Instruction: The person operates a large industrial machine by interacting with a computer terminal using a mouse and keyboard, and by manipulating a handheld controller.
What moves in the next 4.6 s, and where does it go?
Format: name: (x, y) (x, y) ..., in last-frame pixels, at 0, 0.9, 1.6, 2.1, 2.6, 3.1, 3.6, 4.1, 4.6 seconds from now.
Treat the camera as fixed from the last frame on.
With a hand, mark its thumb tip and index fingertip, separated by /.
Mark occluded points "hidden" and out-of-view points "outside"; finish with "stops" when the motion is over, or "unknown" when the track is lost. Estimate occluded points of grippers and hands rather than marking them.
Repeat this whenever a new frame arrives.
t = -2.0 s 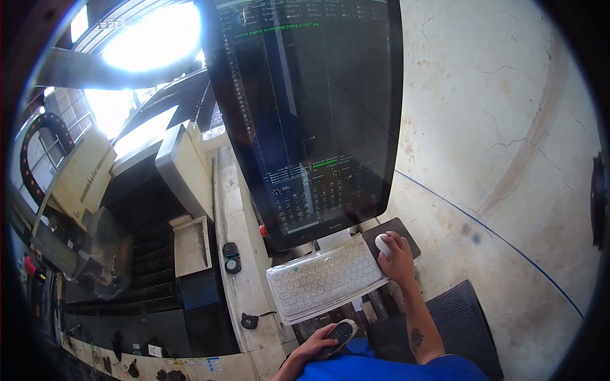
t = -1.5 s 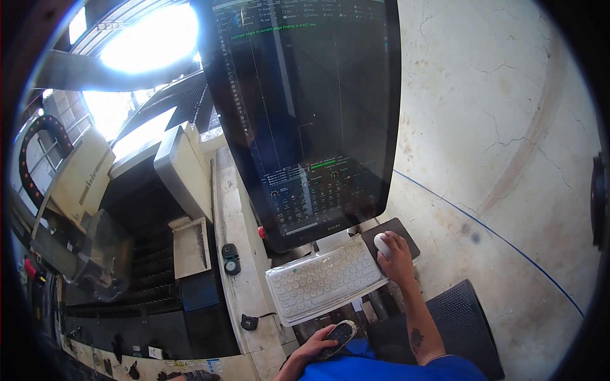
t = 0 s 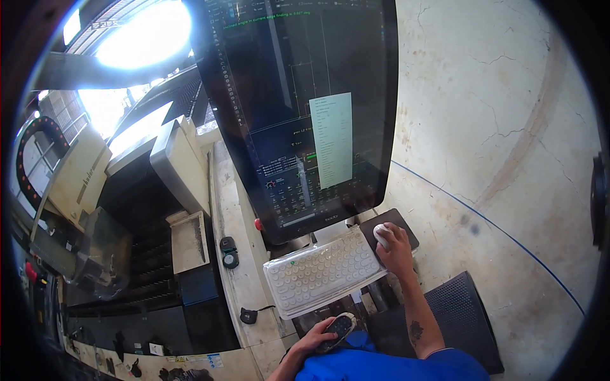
handheld remote controller: (336, 331) (336, 331) (337, 329) (340, 323) (346, 324) (352, 325) (357, 326) (347, 330) (343, 330)
left hand: (338, 336)/(343, 321) (337, 336)/(343, 320) (338, 334)/(342, 319) (339, 332)/(343, 315) (341, 342)/(350, 321) (347, 338)/(355, 323) (349, 333)/(357, 321) (348, 332)/(355, 325) (345, 334)/(352, 325)

